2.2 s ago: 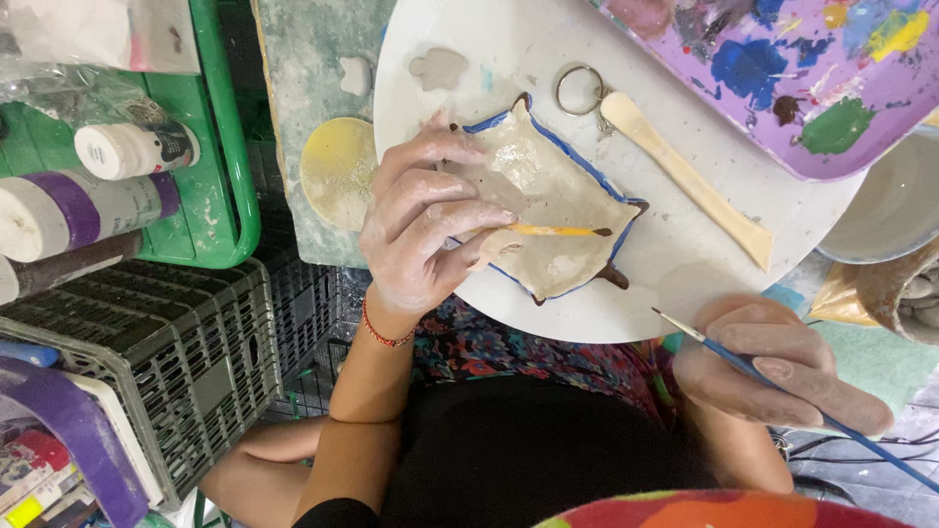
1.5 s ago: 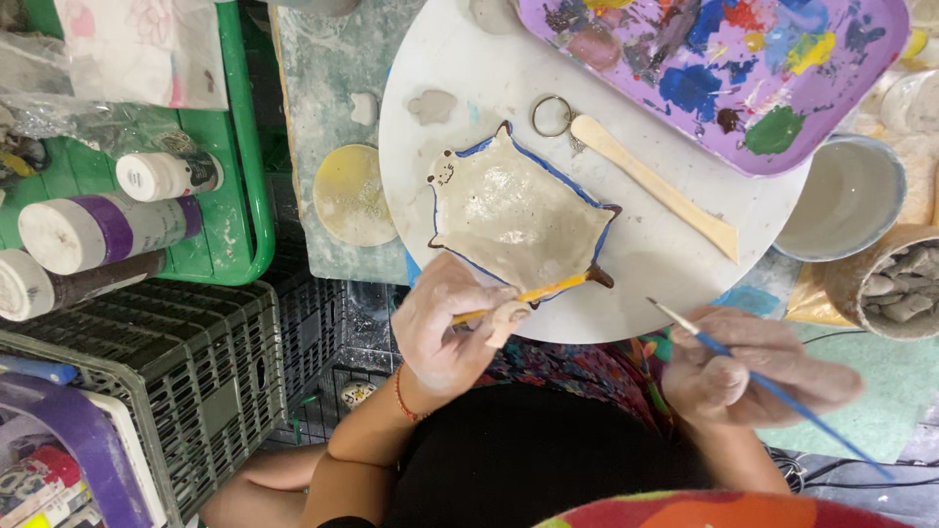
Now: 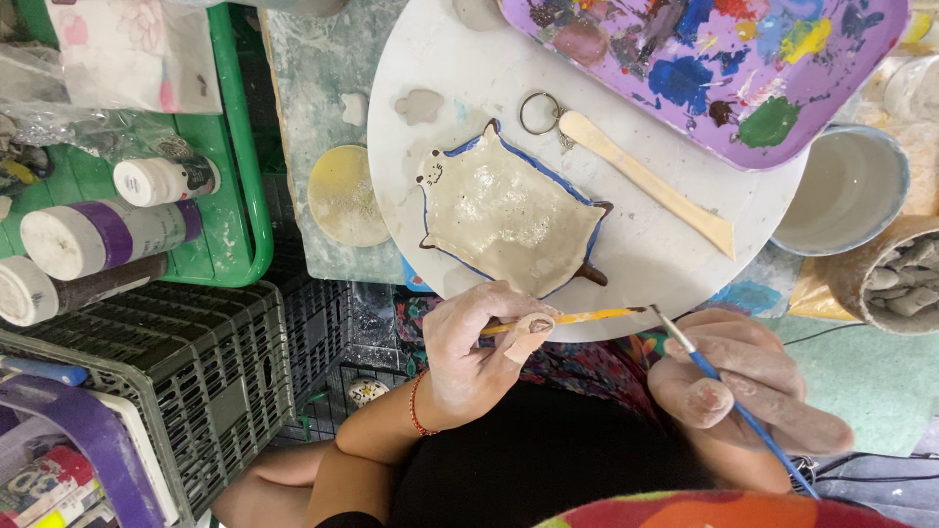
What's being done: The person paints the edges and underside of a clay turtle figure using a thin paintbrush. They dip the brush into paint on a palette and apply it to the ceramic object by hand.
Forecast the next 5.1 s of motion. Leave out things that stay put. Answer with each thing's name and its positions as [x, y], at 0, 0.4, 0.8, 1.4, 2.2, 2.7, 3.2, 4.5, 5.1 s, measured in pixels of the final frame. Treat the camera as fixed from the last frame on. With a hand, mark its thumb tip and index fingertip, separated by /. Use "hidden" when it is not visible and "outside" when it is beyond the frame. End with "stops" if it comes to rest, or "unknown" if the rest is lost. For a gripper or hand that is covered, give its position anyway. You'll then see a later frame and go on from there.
animal-shaped clay dish with blue rim: [509, 214] [509, 214] [509, 214] [515, 219] [504, 225] [507, 156] [508, 190] [544, 225] [522, 228]
yellow paintbrush: [563, 318] [521, 320] [442, 307] [432, 295] [393, 270] [378, 194] [365, 205] [407, 254] [446, 262]
thin blue paintbrush: [737, 403] [897, 323] [920, 271] outside [861, 444] [790, 403] [775, 357] [821, 337] [772, 334]
left hand: [546, 314]/[533, 308] [506, 300]/[495, 306] [443, 300]/[425, 303] [567, 316]/[476, 227] [542, 303]/[426, 209] [552, 252]/[446, 177] [534, 302]/[438, 204] [557, 324]/[449, 231] [543, 321]/[461, 230]
right hand: [719, 368]/[763, 371] [870, 317]/[920, 337] [833, 259]/[867, 265] outside [849, 409]/[864, 403] [782, 407]/[797, 364] [785, 370]/[759, 308] [779, 350]/[827, 324] [712, 333]/[704, 319]

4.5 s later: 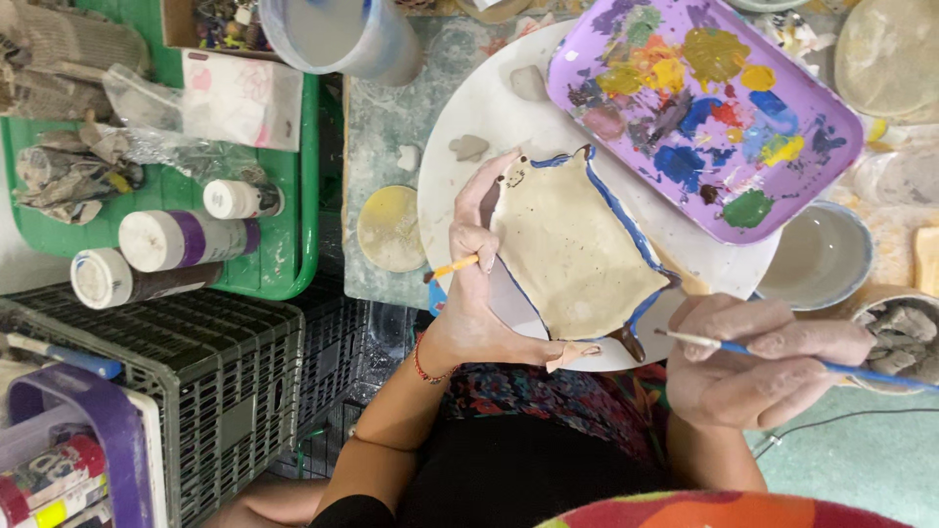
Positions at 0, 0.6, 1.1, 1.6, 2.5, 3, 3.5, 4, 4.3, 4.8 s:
animal-shaped clay dish with blue rim: [575, 249] [557, 256] [559, 250] stops
yellow paintbrush: [459, 264] [488, 277] [486, 274] [482, 257] stops
thin blue paintbrush: [804, 361] [767, 369] [746, 366] [733, 349] [730, 352] [736, 353] [736, 347] [730, 359] [744, 350] [740, 336]
left hand: [578, 339]/[499, 246] [564, 338]/[506, 249] [564, 337]/[502, 243] [564, 329]/[485, 262] stops
right hand: [769, 371]/[809, 350] [714, 365]/[707, 355] [696, 357]/[720, 340] [681, 341]/[709, 323] [677, 346]/[711, 326] [695, 341]/[728, 326] [698, 330]/[730, 319] [684, 340]/[717, 329] [727, 325]/[744, 321] [722, 319]/[750, 313]

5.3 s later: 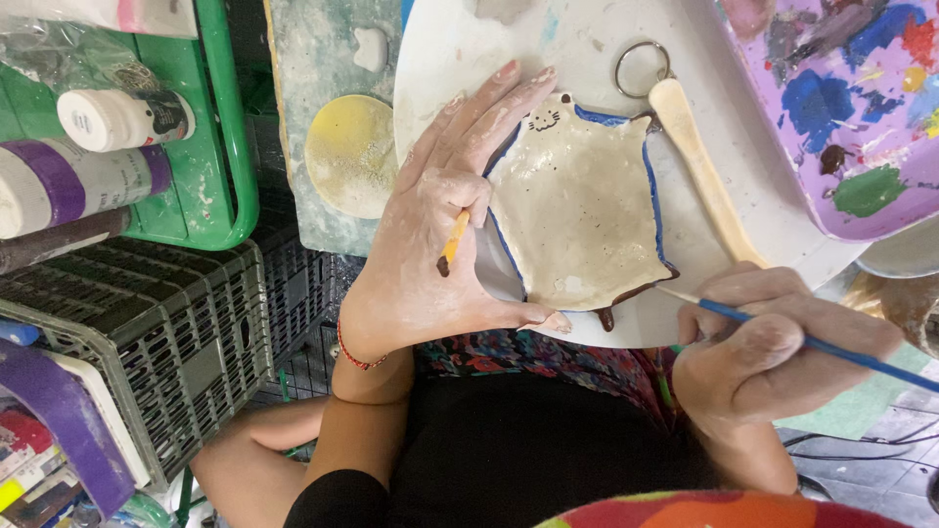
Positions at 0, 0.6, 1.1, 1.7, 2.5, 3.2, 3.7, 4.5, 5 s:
animal-shaped clay dish with blue rim: [578, 207] [578, 207] [580, 207] [578, 206] [576, 210] [582, 248] [591, 250] [558, 224] [563, 233]
yellow paintbrush: [456, 233] [458, 234] [457, 232] [456, 234] [441, 240] [435, 250] [460, 146] [409, 234] [386, 221]
thin blue paintbrush: [801, 339] [801, 339] [798, 343] [812, 341] [809, 351] [850, 353] [871, 342] [870, 342] [808, 373]
left hand: [577, 327]/[459, 242] [579, 324]/[458, 241] [577, 319]/[464, 235] [571, 312]/[462, 238] [553, 339]/[490, 256] [550, 331]/[463, 233] [532, 287]/[481, 168] [551, 303]/[471, 157] [529, 309]/[467, 169]
right hand: [769, 313]/[797, 301] [770, 319]/[794, 302] [776, 320]/[792, 305] [810, 316]/[808, 306] [818, 340]/[815, 310] [870, 347]/[870, 308] [879, 347]/[873, 295] [858, 325]/[863, 293] [736, 310]/[764, 274]

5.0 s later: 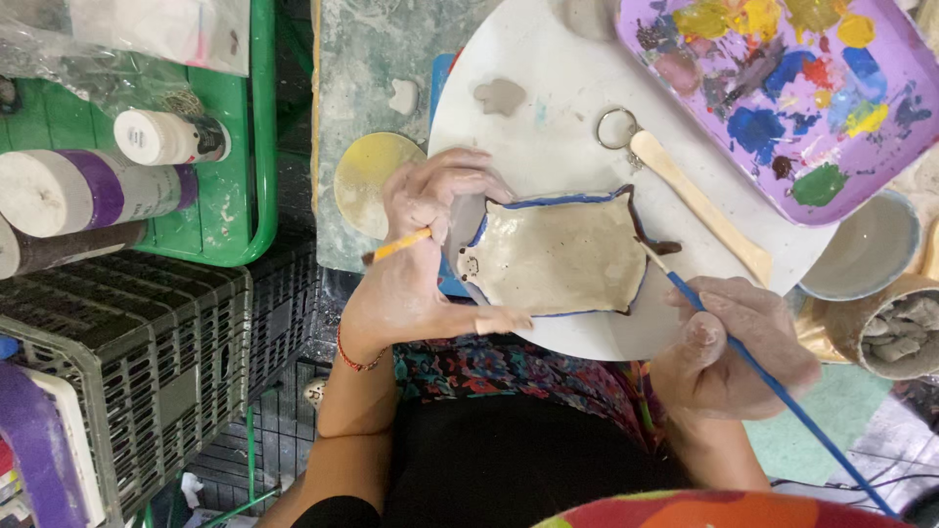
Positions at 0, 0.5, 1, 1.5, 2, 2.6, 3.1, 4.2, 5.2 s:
animal-shaped clay dish with blue rim: [559, 255] [568, 278] stops
yellow paintbrush: [405, 242] [409, 105] [391, 119] [393, 115] [394, 113] [395, 117] [395, 128] [382, 161] [379, 154]
thin blue paintbrush: [766, 377] [706, 364] [701, 355] [703, 354] [703, 359] [714, 370] [780, 396] [685, 344] [687, 350]
left hand: [527, 325]/[479, 199] [525, 170]/[452, 148] [524, 171]/[444, 160] [524, 174]/[445, 159] [528, 174]/[447, 160] [528, 175]/[447, 162] [528, 180]/[443, 168] [511, 198]/[444, 178] [518, 191]/[442, 175]
right hand: [704, 323]/[726, 295] [670, 317]/[704, 308] [665, 306]/[700, 301] [675, 311]/[709, 305] [676, 316]/[710, 313] [696, 343]/[731, 341] [794, 385]/[798, 356] [677, 336]/[700, 332] [678, 334]/[700, 337]

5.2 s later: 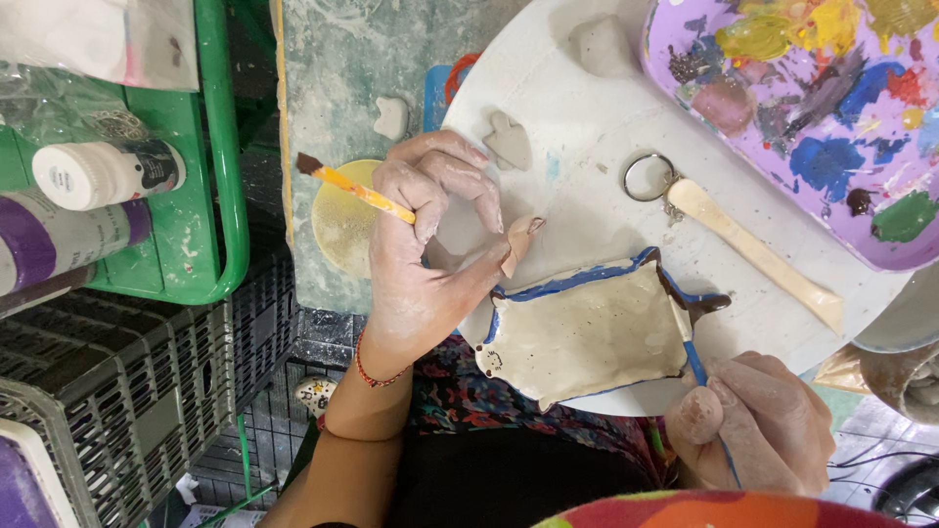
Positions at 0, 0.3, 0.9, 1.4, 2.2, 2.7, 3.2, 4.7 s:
thin blue paintbrush: [709, 399] [709, 402] [710, 406] [714, 405] [712, 409] [756, 418] stops
right hand: [699, 380]/[723, 385] [701, 379]/[723, 388] [706, 382]/[720, 384] [706, 388]/[714, 406] [704, 375]/[712, 394] [768, 395]/[896, 460] [770, 392]/[897, 464] [747, 379]/[873, 457]

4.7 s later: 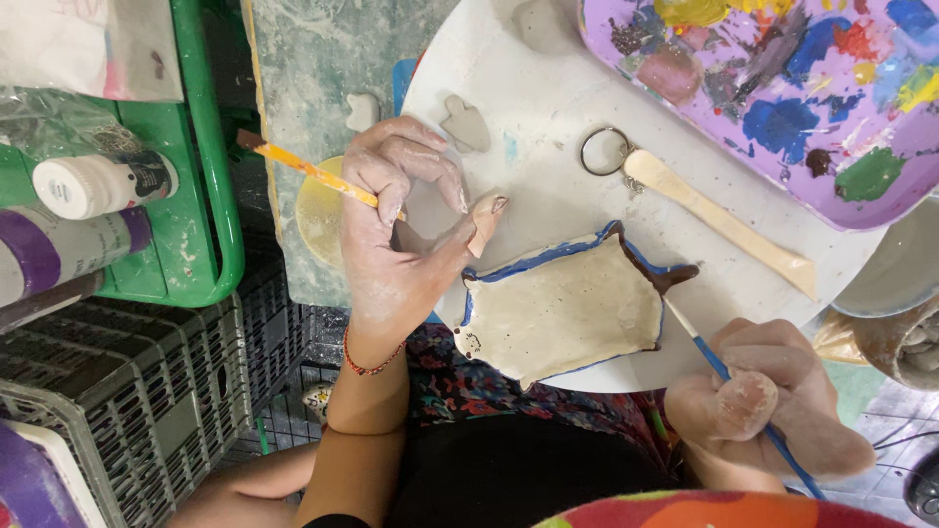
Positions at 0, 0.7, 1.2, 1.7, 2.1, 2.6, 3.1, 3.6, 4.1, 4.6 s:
yellow paintbrush: [323, 176] [322, 172] [319, 173] [319, 175] [316, 174] [302, 179] [606, 371] [649, 427] [758, 476] [798, 430]
thin blue paintbrush: [744, 397] [740, 398] [721, 399] [722, 403] [722, 404] [792, 420] [864, 481] [876, 497] [846, 522] outside
left hand: [499, 197]/[411, 202] [498, 195]/[410, 200] [498, 194]/[412, 205] [499, 198]/[409, 201] [499, 197]/[407, 200] [460, 206]/[395, 203] [598, 434]/[572, 452] [648, 458]/[594, 497] [772, 513]/outside [824, 448]/[868, 436]
right hand: [738, 354]/[857, 422] [753, 399]/[783, 375] [722, 388]/[758, 379] [726, 398]/[767, 386] [728, 399]/[767, 385] [811, 412]/[804, 374] [854, 469]/[873, 428] outside/[910, 461] [734, 475]/[821, 492] [725, 447]/[774, 503]

